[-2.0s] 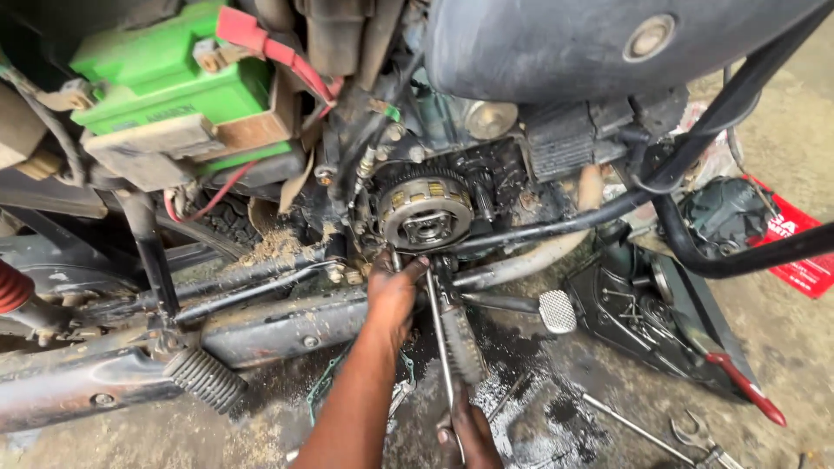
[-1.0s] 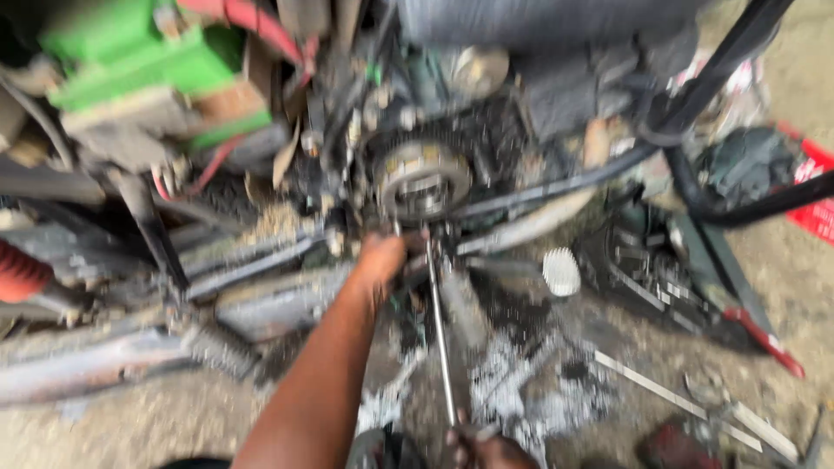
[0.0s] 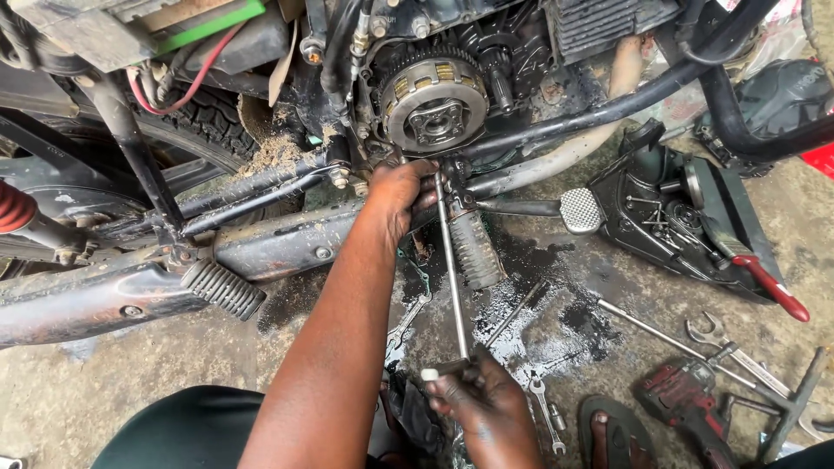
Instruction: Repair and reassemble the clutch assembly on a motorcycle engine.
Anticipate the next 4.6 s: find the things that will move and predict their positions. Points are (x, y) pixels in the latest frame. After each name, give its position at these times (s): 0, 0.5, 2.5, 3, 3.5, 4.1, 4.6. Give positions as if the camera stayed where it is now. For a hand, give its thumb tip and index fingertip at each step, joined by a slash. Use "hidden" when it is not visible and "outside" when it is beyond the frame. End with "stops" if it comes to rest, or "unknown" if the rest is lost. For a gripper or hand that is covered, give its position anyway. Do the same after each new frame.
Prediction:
steel T-handle socket wrench: (452, 274) (452, 279) (457, 269) (470, 271) (463, 250) (463, 255) (459, 260)
left hand: (433, 168)/(436, 165) (434, 173)/(435, 168) (473, 323)/(480, 315) (480, 305)/(488, 290) (485, 276)/(482, 265) (479, 270)/(478, 265) (473, 281)/(469, 266)
right hand: (451, 376)/(450, 371) (483, 370)/(465, 371) unknown

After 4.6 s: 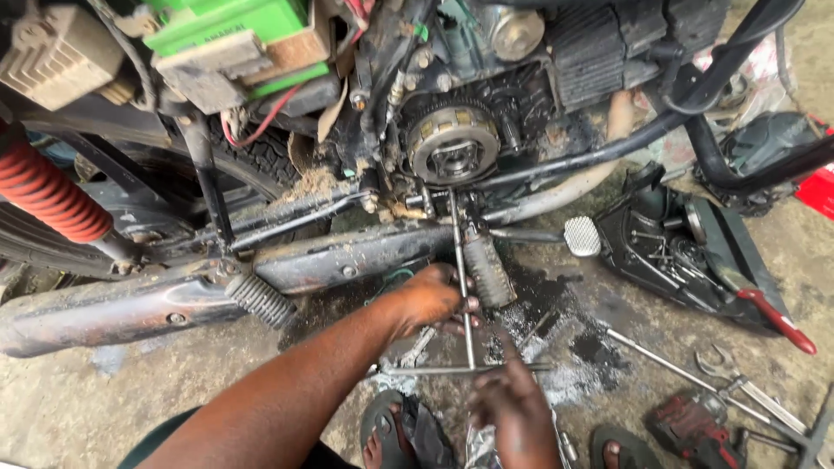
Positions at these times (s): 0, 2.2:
steel T-handle socket wrench: (463, 284) (527, 280)
left hand: (475, 302)/(472, 289) (543, 293)/(540, 265)
right hand: (477, 391)/(487, 346) (587, 406)/(591, 387)

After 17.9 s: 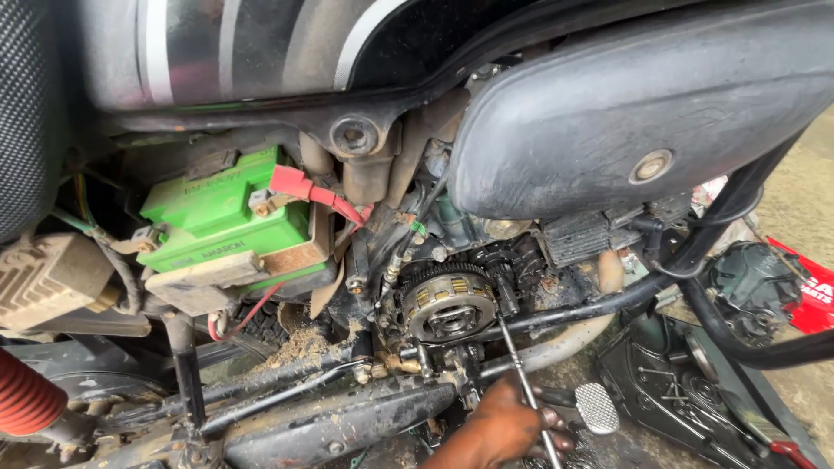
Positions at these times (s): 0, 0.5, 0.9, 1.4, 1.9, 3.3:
steel T-handle socket wrench: (534, 408) (554, 395) (536, 429) (538, 420) (533, 418) (460, 459)
left hand: (552, 417)/(542, 386) (561, 396)/(554, 376) (529, 370)/(535, 368) (508, 314)/(503, 309) (520, 338)/(510, 315) (428, 348)/(418, 328)

